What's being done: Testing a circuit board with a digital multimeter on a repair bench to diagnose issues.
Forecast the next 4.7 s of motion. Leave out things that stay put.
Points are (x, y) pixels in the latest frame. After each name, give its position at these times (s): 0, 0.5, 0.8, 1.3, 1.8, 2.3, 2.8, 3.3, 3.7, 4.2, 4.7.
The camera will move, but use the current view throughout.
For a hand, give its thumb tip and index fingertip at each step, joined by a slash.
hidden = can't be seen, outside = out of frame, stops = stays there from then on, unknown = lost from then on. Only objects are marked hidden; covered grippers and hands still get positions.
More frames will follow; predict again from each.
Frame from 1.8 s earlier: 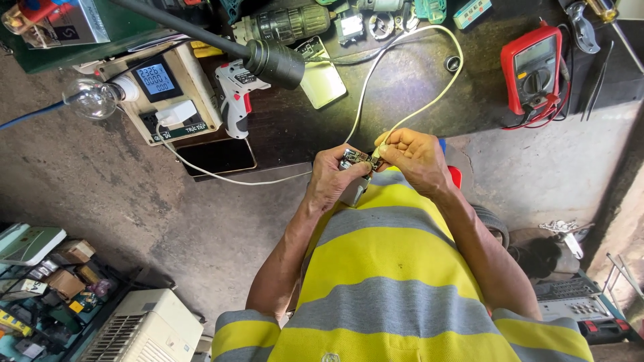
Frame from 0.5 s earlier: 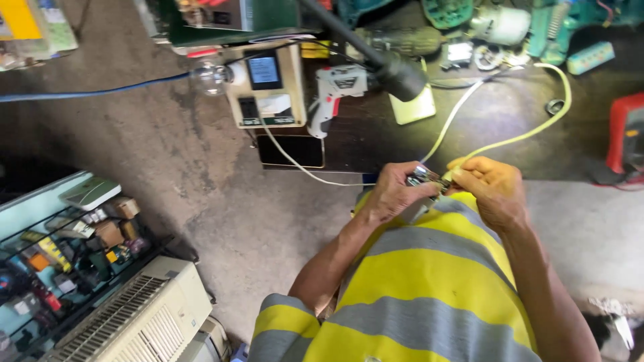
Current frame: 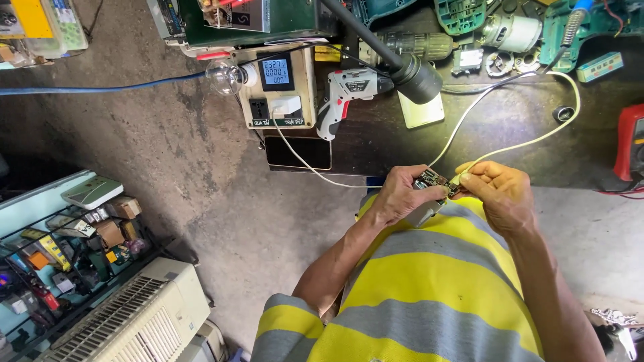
power bank circuit board with battery: (431, 191) (432, 197) (429, 198) (428, 201) stops

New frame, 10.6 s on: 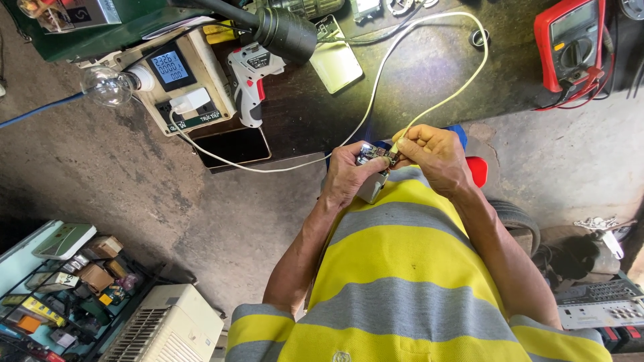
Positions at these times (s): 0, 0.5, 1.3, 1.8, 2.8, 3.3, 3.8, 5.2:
power bank circuit board with battery: (373, 170) (373, 168) (376, 167) (377, 168) (393, 163) (397, 161) (398, 162) (433, 146)
white USB charging cable: (373, 95) (371, 87) (376, 92) (378, 88) (383, 84) stops
left hand: (390, 163)/(386, 157) (388, 162)/(382, 157) (391, 164)/(386, 161) (394, 163)/(389, 159) (409, 150)/(402, 155) (407, 151)/(407, 150) (410, 153)/(410, 151) (442, 144)/(436, 126)
right hand: (396, 141)/(396, 146) (398, 141)/(396, 142) (404, 139)/(402, 142) (405, 138)/(404, 141) outside unknown

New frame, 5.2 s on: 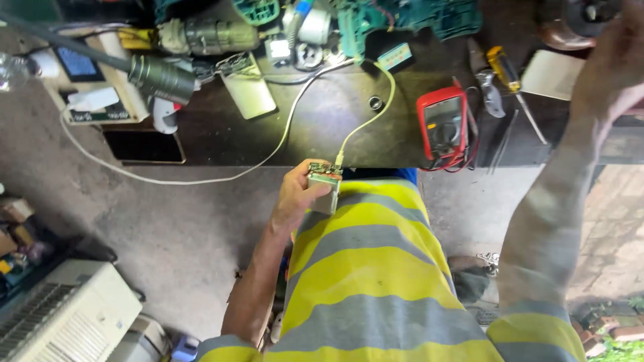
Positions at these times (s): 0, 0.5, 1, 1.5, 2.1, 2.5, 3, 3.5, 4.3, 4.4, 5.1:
power bank circuit board with battery: (324, 186) (322, 180) (321, 158) (321, 162) (319, 156) stops
left hand: (330, 187)/(331, 169) (331, 179)/(329, 159) (328, 159)/(330, 141) (327, 170)/(329, 149) (327, 159)/(326, 141) (327, 163)/(325, 146) (317, 164)/(320, 143) (325, 162)/(324, 147) (328, 155)/(329, 141) (327, 152)/(328, 142) (328, 147)/(327, 144)
right hand: (620, 21)/(627, 3) (379, 148)/(379, 141) (341, 139)/(343, 135) (340, 141)/(341, 128) (341, 144)/(346, 127) (347, 141)/(352, 126) (360, 129)/(361, 117) (357, 141)/(355, 146) (348, 139)/(347, 142) (348, 139)/(346, 141) (343, 140)/(343, 141)

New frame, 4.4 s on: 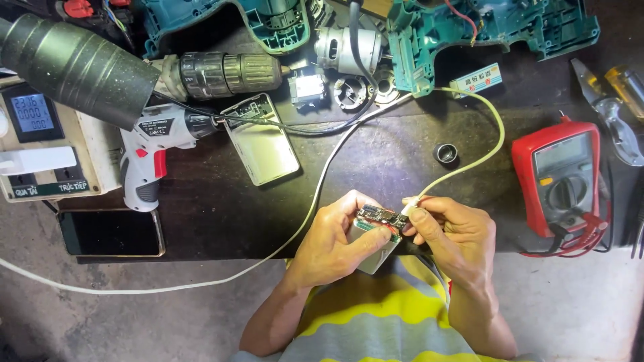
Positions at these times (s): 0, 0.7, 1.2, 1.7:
white USB charging cable: (318, 191) (312, 203) (325, 200) (314, 201)
left hand: (389, 230)/(388, 214) (387, 222)/(385, 217) (386, 226)/(382, 222) (384, 221)/(378, 227)
right hand: (414, 210)/(409, 213) (406, 211)/(404, 213) (423, 198)/(420, 199) (411, 212)/(409, 221)

